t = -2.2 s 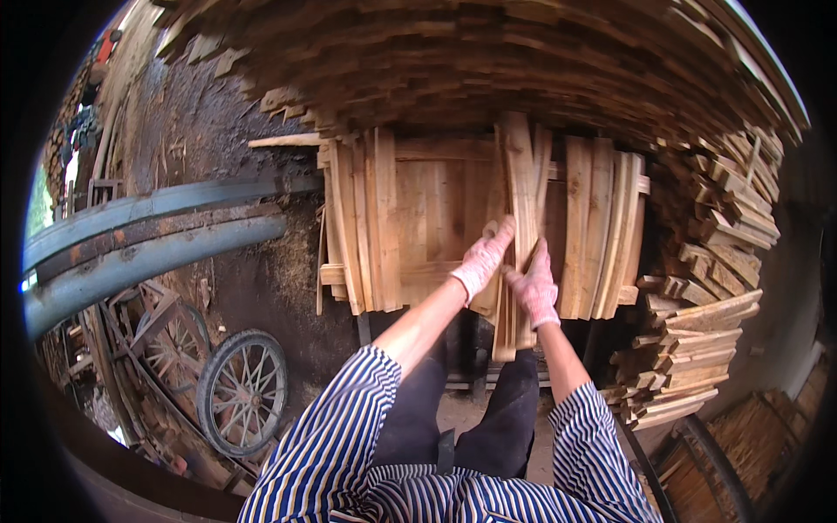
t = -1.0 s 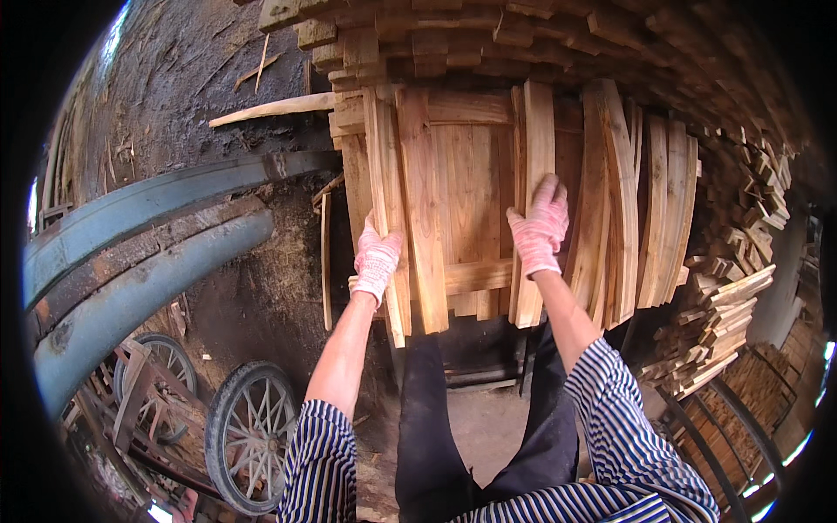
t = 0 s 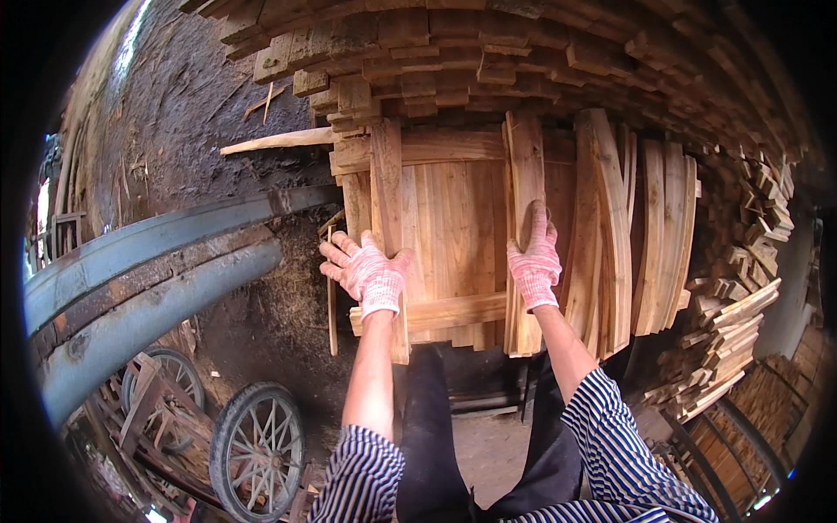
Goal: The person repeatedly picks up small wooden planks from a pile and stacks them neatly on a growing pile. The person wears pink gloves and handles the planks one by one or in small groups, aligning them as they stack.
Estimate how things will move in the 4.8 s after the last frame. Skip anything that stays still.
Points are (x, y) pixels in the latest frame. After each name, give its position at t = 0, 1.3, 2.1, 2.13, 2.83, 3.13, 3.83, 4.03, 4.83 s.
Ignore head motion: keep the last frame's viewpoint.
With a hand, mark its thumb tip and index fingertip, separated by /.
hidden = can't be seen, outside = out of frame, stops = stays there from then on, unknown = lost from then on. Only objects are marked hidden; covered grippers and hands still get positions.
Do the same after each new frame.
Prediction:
wide pale wooden plank: (387, 235) (337, 247) (351, 238) (341, 246) (356, 237) stops
reddish wooden plank: (526, 229) (394, 240) (379, 240) (379, 240) (379, 240) (379, 240) (379, 240) (379, 240) hidden
orange-streaked wooden plank: (615, 229) (615, 229) (615, 229) (615, 229) (615, 229) (615, 229) (635, 246) (659, 270) (710, 388)
left hand: (404, 256)/(357, 231) (355, 223)/(339, 218) (340, 233)/(331, 226) (337, 237)/(326, 230) (348, 224)/(333, 218) (350, 226)/(333, 220) (324, 229)/(310, 227) (337, 226)/(321, 223) (587, 264)/(546, 228)
right hand: (513, 244)/(541, 202) (395, 248)/(418, 211) (500, 228)/(531, 192) (535, 221)/(570, 189) (389, 228)/(401, 194) (399, 238)/(423, 204) (599, 236)/(620, 205) (636, 241)/(646, 220) (674, 380)/(665, 354)

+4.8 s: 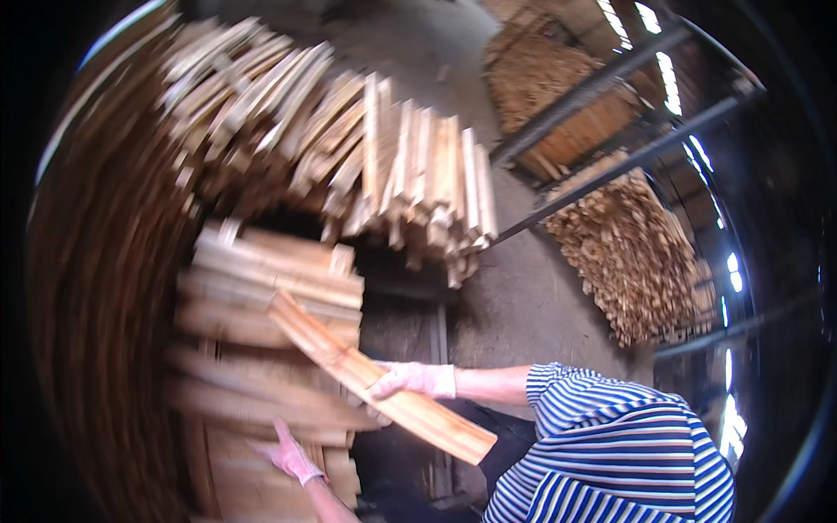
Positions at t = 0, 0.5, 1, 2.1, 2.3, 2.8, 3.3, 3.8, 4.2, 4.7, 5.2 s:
orange-streaked wooden plank: (379, 382) (581, 301) (729, 197) hidden hidden hidden hidden hidden hidden hidden hidden
yellowish wooden plank: hidden hidden hidden (249, 415) (261, 440) (269, 504) (260, 499) (263, 505) (269, 517) outside outside
long flat wooden plank: hidden hidden hidden (260, 403) (253, 429) (264, 362) stops
light brown wooden plank: hidden hidden hidden hidden hidden (263, 456) (258, 451) (250, 430) (244, 412) (244, 412) (238, 404)
pair of wooden slats: hidden hidden hidden (240, 390) (240, 390) (240, 390) (240, 390) (253, 397) (260, 464) (269, 520) (268, 522)
left hand: (277, 417)/(250, 440) (385, 302)/(346, 304) (486, 238)/(452, 231) (247, 410)/(249, 410) (251, 437)/(255, 427) (270, 503)/(267, 499) (261, 497)/(249, 511) (274, 499)/(259, 519) (275, 508)/outside outside outside
right hand: (375, 394)/(354, 381) (565, 334)/(549, 351) (743, 200)/(737, 213) (269, 416)/(249, 377) (268, 445)/(239, 402) (271, 376)/(247, 342) (259, 470)/(231, 437) (252, 403)/(228, 363) (274, 471)/(236, 442) (254, 507)/(246, 478) (245, 420)/(222, 396)

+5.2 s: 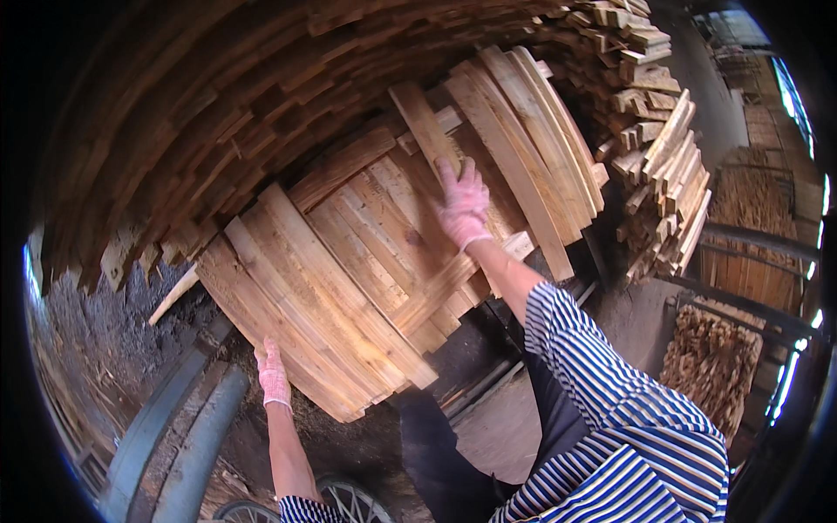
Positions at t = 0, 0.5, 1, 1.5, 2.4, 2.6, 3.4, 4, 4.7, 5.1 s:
long flat wooden plank: (515, 177) (515, 177) (515, 177) (441, 238) (343, 325) (341, 319) (328, 323) (326, 321) (325, 333) (327, 323)
light brown wooden plank: (449, 177) (355, 267) stops
broad tan wooden plank: (543, 144) (543, 144) (543, 144) (543, 144) (543, 144) (543, 144) (534, 125) (545, 124) (496, 179) (405, 223)
left hand: (268, 340)/(262, 340) (262, 344)/(258, 348) (250, 351)/(250, 359) (440, 247)/(450, 244) (316, 320)/(320, 313) (316, 312)/(311, 312) (294, 325)/(296, 322) (302, 307)/(303, 303) (309, 315)/(311, 318) (312, 308)/(316, 304)
right hand: (435, 194)/(446, 156) (352, 290)/(347, 258) (401, 223)/(401, 180) (468, 220)/(468, 183) (372, 261)/(371, 221) (513, 154)/(511, 122) (529, 144)/(521, 112) (546, 146)/(548, 111) (498, 200)/(496, 156) (398, 247)/(400, 203)

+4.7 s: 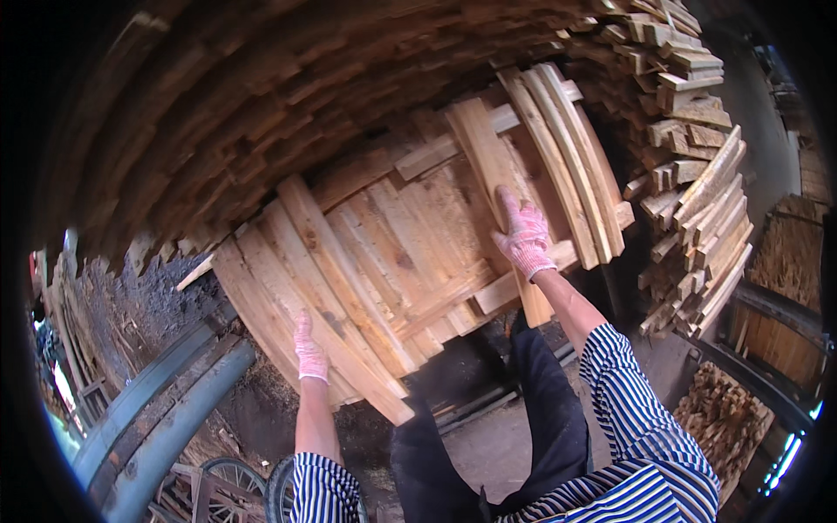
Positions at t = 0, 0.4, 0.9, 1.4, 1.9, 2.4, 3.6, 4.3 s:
broad tan wooden plank: (502, 209) (392, 248) (380, 261) (380, 261) (380, 261) (380, 261) (380, 261) hidden
thick yellowish wooden slat: (552, 167) (552, 167) (565, 159) (553, 168) (550, 179) (386, 252) (427, 237) hidden
rough golden wooden plank: hidden hidden hidden hidden hidden hidden (730, 182) (751, 180)
left hand: (305, 313)/(311, 314) (307, 308)/(316, 303) (300, 312)/(302, 306) (292, 316)/(303, 313) (297, 313)/(302, 311) (304, 318)/(309, 315) (301, 309)/(289, 317) (679, 207)/(663, 180)
right hand: (504, 231)/(507, 184) (386, 268)/(392, 226) (568, 173)/(571, 146) (552, 207)/(556, 167) (558, 209)/(562, 170) (407, 256)/(413, 222) (521, 299)/(542, 266) (702, 232)/(717, 230)

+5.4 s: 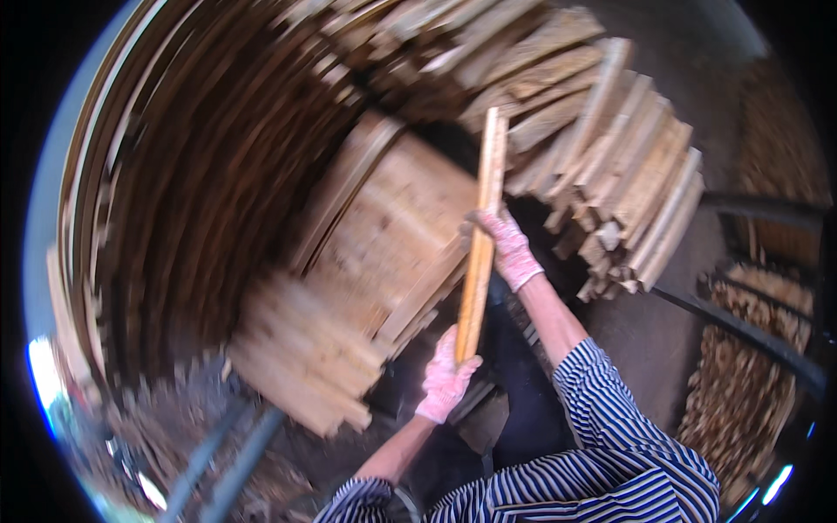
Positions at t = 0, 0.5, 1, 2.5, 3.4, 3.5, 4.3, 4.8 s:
rough golden wooden plank: (476, 235) (304, 377) (303, 370) (268, 356) (274, 361) stops
rough brown wooden plank: (489, 235) (325, 350) (292, 314) hidden hidden hidden hidden hidden
thin long wooden strip: (343, 196) (343, 196) (343, 196) (343, 196) (343, 196) (343, 196) (355, 176) (347, 187)
left hand: (477, 357)/(453, 327) (286, 356)/(305, 342) (280, 345)/(303, 334) (278, 366)/(260, 357) (557, 180)/(537, 172) (546, 175)/(526, 167) (364, 183)/(343, 163) (583, 185)/(559, 163)
right hand: (479, 212)/(478, 211) (329, 369)/(330, 327) (295, 348)/(296, 310) (323, 292)/(310, 267) (578, 204)/(622, 180) (580, 203)/(624, 179) (585, 203)/(621, 179) (591, 198)/(619, 185)

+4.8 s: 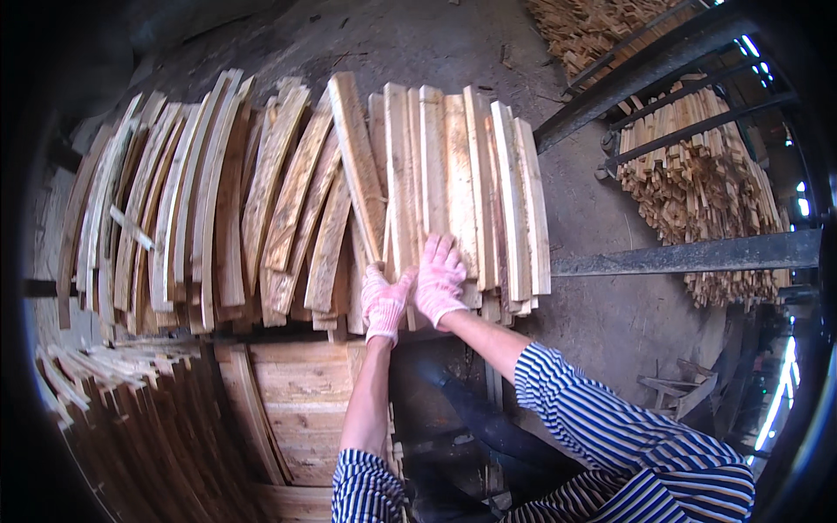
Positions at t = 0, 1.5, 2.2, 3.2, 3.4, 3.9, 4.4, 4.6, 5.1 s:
rough golden wooden plank: outside outside outside outside outside outside outside outside (296, 507)
bunch of pale wooden planks: (425, 190) (336, 378) (274, 448) (348, 485) (357, 478) (350, 468) (343, 454) stops
left hand: (413, 271)/(380, 265) (364, 476)/(356, 427) (300, 474)/(272, 465) (321, 518)/(330, 501) (313, 520)/(329, 497) (307, 512)/(319, 491) outside outside (308, 502)/(288, 510)
right hand: (434, 267)/(449, 230) (434, 502)/(424, 455) (307, 477)/(273, 448) (331, 501)/(305, 483) outside/(320, 500) (322, 488)/(305, 473) (302, 462)/(286, 445) (310, 473)/(295, 454) (419, 418)/(424, 382)

